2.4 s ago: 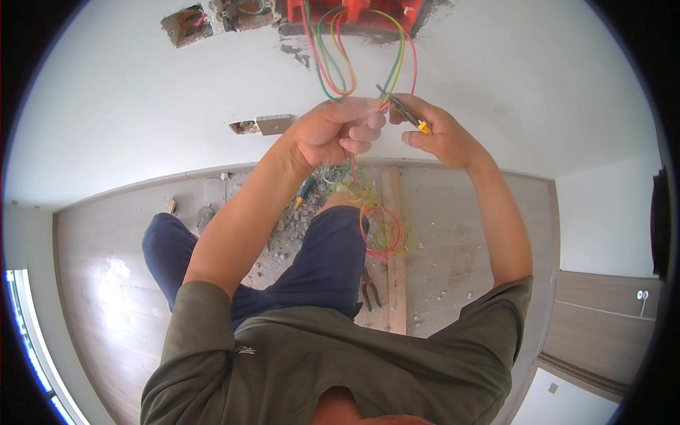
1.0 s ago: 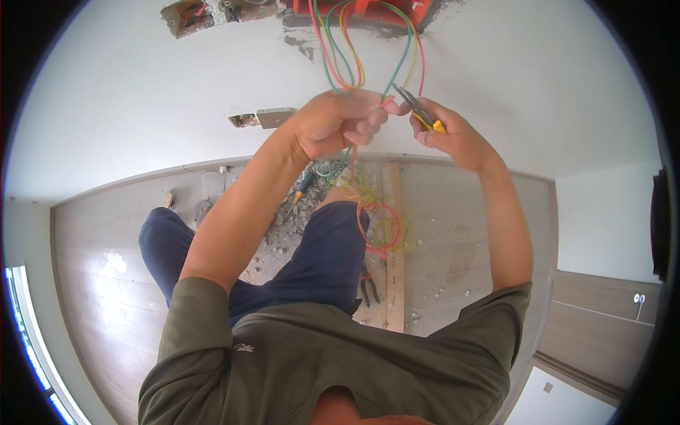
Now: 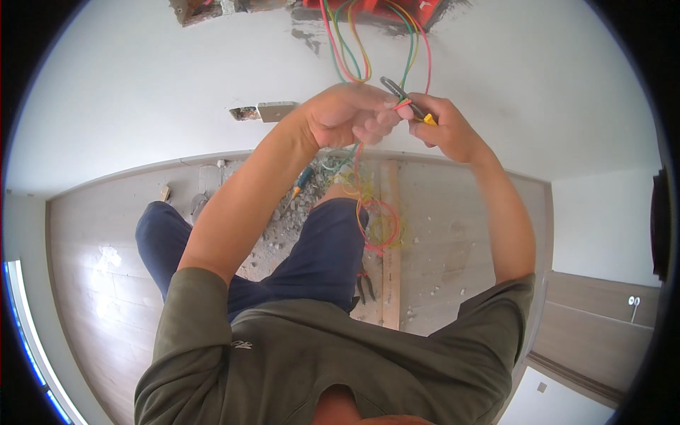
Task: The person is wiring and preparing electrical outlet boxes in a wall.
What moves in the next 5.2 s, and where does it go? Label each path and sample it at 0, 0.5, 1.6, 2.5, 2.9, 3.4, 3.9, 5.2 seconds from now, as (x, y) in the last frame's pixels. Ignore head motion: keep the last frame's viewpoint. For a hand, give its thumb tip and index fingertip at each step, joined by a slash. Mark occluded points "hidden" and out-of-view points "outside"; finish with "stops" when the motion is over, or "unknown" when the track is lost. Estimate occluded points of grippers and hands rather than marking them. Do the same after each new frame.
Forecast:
yellow-handled wire stripper: (415, 109) (416, 125) (407, 127) (407, 126) (406, 126) (403, 126) (418, 159) (306, 235)
three-wire bundle with free ends: (416, 53) (416, 59) (416, 53) (416, 53) (416, 54) (417, 52) (421, 67) (421, 67)
coiled red, yellow and green spare wire: (373, 212) (374, 212) (373, 211) (371, 210) (370, 212) (372, 209) (369, 213) (345, 206)
left hand: (391, 103)/(407, 119) (390, 111)/(402, 126) (379, 109)/(388, 126) (376, 111)/(386, 126) (373, 113)/(384, 126) (373, 108)/(379, 122) (367, 132)/(374, 139) (342, 168)/(341, 172)
right hand: (413, 132)/(396, 113) (416, 143)/(390, 124) (411, 148)/(384, 130) (411, 144)/(381, 127) (407, 142)/(380, 129) (404, 143)/(378, 128) (411, 174)/(399, 157) (311, 248)/(311, 236)

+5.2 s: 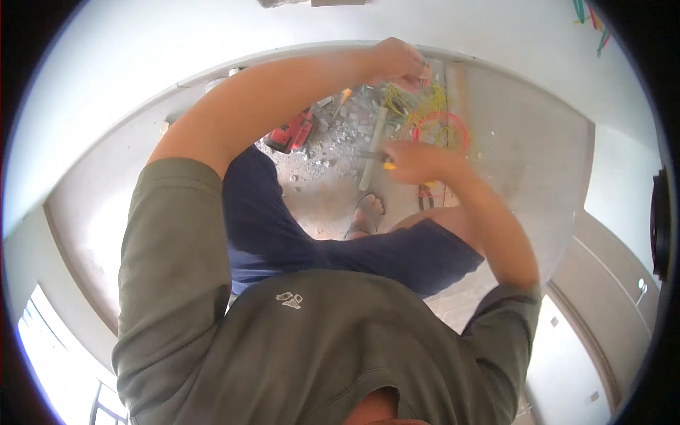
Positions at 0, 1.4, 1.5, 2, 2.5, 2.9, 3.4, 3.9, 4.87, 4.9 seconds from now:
yellow-handled wire stripper: (385, 160) (330, 167) stops
black electrical tape roll: hidden hidden (436, 153) (455, 76) (444, 92) (523, 69) (589, 154) (599, 140) (634, 116) (633, 116)
coiled red, yellow and green spare wire: (430, 122) (453, 134) stops
left hand: (431, 75)/(426, 79) (411, 124)/(437, 108) (414, 146)/(455, 123) (436, 105)/(476, 62) (429, 119)/(464, 82) (527, 85)/(525, 65) unknown
right hand: (390, 177)/(385, 157) (414, 201)/(413, 201) (438, 167)/(428, 161) (479, 98)/(492, 73) (474, 119)/(481, 118) (514, 103)/(532, 81) (603, 135)/(589, 111) (624, 123)/(605, 89) unknown

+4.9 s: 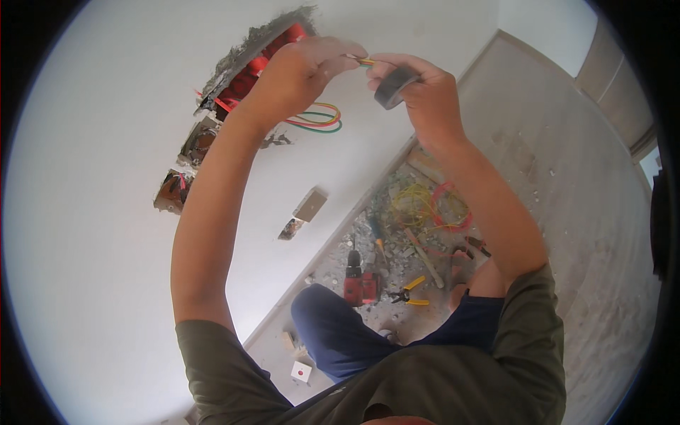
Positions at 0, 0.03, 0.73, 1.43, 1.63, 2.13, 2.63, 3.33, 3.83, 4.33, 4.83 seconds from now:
black electrical tape roll: (396, 87) (397, 87) (396, 88) (393, 72) (399, 48) (405, 58) (405, 66) (401, 65) (396, 71) (380, 76) (371, 78)
three-wire bundle with free ends: (358, 60) (358, 60) (362, 64) (362, 56) (362, 55) (363, 63) (371, 67) (366, 62) (362, 53) (362, 51) (363, 59)
left hand: (347, 67)/(357, 53) (346, 67)/(355, 54) (340, 63)/(355, 57) (352, 59)/(358, 56) (350, 60)/(355, 55) (351, 64)/(362, 59) (368, 68)/(375, 63) (358, 66)/(364, 69) (342, 55)/(359, 48) (344, 50)/(354, 47) (351, 60)/(358, 55)
right hand: (385, 74)/(373, 61) (386, 75)/(373, 61) (381, 66)/(373, 61) (398, 74)/(384, 74) (409, 55)/(389, 52) (377, 64)/(376, 59) (386, 68)/(384, 70) (379, 68)/(377, 68) (380, 80)/(381, 68) (360, 90)/(365, 80) (356, 94)/(360, 83)

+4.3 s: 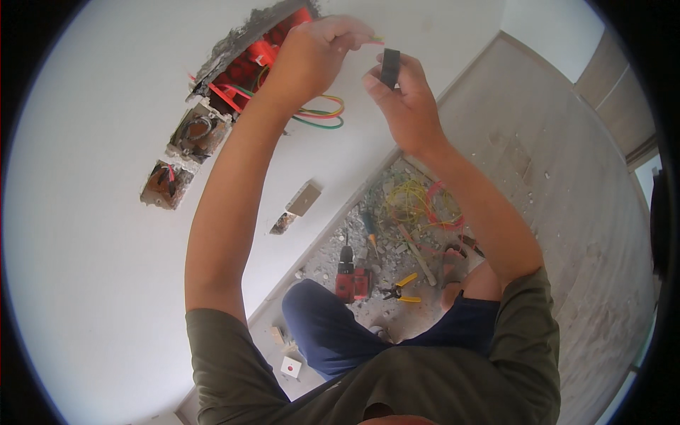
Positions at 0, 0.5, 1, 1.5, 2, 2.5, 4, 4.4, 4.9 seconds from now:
black electrical tape roll: (390, 68) (380, 70) (379, 70) (378, 85) (378, 66) (373, 66) (385, 60) (378, 73) (367, 42)
three-wire bundle with free ends: (372, 40) (373, 49) (371, 53) (366, 61) (371, 73) (349, 44) (359, 61) (360, 64) (352, 48)
left hand: (354, 38)/(365, 35) (361, 49)/(368, 44) (355, 53)/(365, 52) (362, 64)/(364, 61) (363, 74)/(363, 69) (351, 49)/(349, 46) (348, 59)/(356, 55) (348, 64)/(364, 59) (337, 50)/(351, 43)
right hand: (368, 81)/(372, 71) (363, 85)/(367, 74) (364, 79)/(362, 67) (381, 61)/(370, 62) (399, 53)/(375, 50) (398, 74)/(375, 56) (382, 73)/(379, 65) (390, 65)/(379, 71) (373, 68)/(370, 56)

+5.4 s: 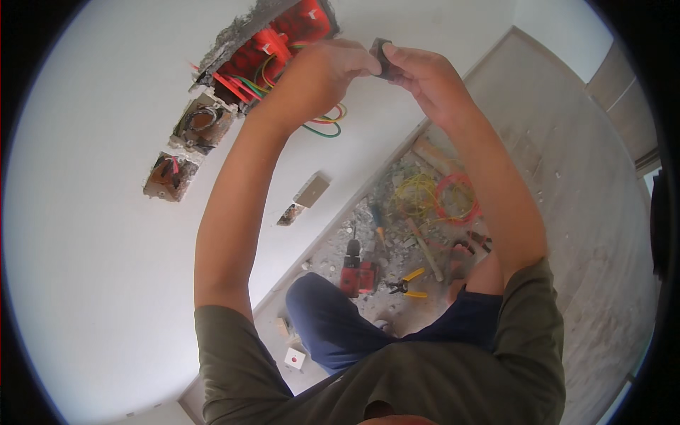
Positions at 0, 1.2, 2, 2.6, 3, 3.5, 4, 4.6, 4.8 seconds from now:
black electrical tape roll: (384, 60) (378, 62) (398, 56) (412, 39) (447, 15) (295, 175) (304, 185) (305, 122) (311, 119)
three-wire bundle with free ends: hidden (364, 39) (311, 46) (308, 29) (330, 40) (352, 40) stops
looped red, green and yellow wires: (322, 122) (322, 122) (322, 122) (322, 122) (322, 122) (322, 122) (332, 89) (317, 88) (324, 89)
left hand: (352, 65)/(372, 65) (352, 42)/(370, 31) (387, 45)/(384, 33) (376, 14)/(372, 7) (409, 41)/(396, 30) (298, 180)/(302, 147) (289, 158)/(310, 152) (293, 87)/(302, 88) (295, 83)/(304, 83)
right hand: (392, 44)/(378, 53) (377, 85)/(390, 74) (407, 32)/(377, 51) (422, 40)/(414, 45) (474, 12)/(446, 12) (321, 191)/(312, 177) (350, 78)/(341, 87) (333, 91)/(329, 77) (336, 98)/(331, 95)

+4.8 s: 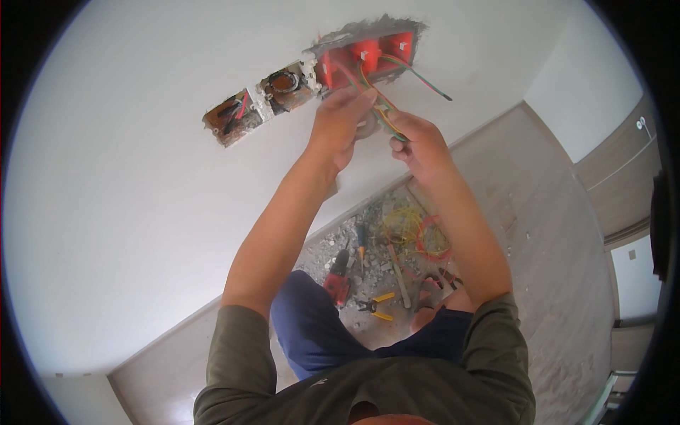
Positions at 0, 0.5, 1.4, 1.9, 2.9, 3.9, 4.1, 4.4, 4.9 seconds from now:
black electrical tape roll: (365, 125) hidden hidden hidden (320, 102) hidden hidden hidden hidden
three-wire bundle with free ends: (419, 76) (419, 76) (388, 75) (387, 77) (394, 56) (403, 63) stops
looped red, green and yellow wires: (379, 106) (375, 108) (353, 106) (355, 93) (307, 76) (321, 71) (327, 69) (323, 65) (325, 73)
left hand: (367, 92)/(370, 95) (372, 105)/(372, 115) (368, 160)/(372, 115) (384, 121)/(378, 113) (299, 83)/(308, 76) (325, 76)/(318, 60) (332, 75)/(321, 69) (326, 63)/(318, 73) (328, 81)/(309, 73)
right hand: (394, 117)/(387, 113) (398, 126)/(388, 128) (403, 94)/(399, 108) (403, 92)/(397, 105) (410, 92)/(403, 70) (347, 73)/(351, 75) (349, 70)/(352, 70) (347, 69)/(345, 63) (356, 91)/(347, 50)

